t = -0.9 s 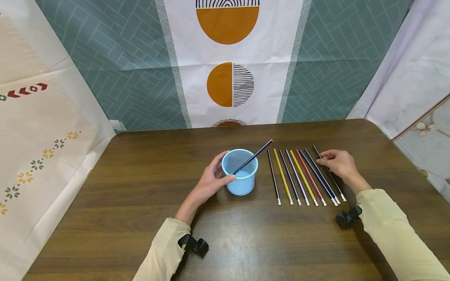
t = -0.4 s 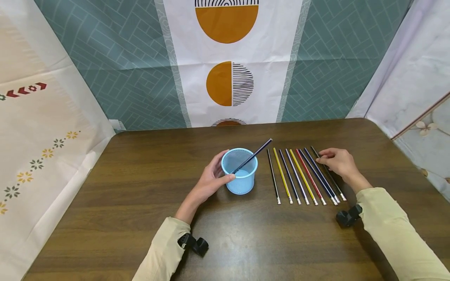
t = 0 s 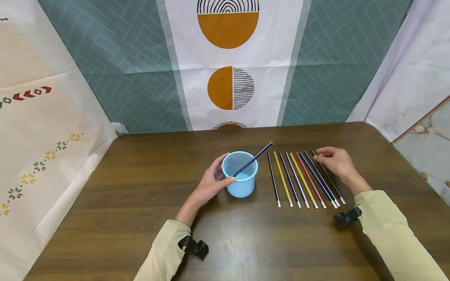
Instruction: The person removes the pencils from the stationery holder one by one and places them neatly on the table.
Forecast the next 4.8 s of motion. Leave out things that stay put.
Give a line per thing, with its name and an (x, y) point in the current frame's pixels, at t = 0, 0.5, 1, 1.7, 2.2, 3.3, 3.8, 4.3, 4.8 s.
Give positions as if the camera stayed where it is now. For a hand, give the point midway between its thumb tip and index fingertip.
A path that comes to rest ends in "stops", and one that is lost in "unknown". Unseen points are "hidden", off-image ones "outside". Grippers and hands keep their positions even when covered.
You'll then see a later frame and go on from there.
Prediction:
dark blue striped pencil: (252, 160) (252, 160) (252, 160) (252, 160) (252, 159) (259, 151) (265, 135) (272, 137) (280, 142)
right hand: (315, 155) (293, 152) (266, 155) (254, 156) (252, 156) (257, 145) (264, 128) (270, 127) (275, 129)

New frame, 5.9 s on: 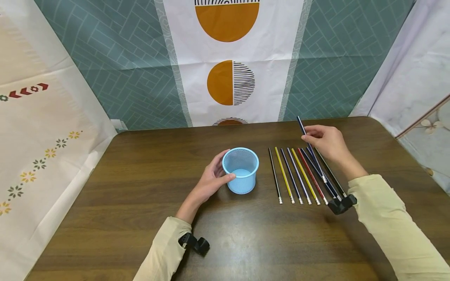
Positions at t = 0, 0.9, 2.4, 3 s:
dark blue striped pencil: (312, 150) (331, 160) (339, 171) (340, 171)
right hand: (303, 132) (320, 145) (328, 156) (329, 156)

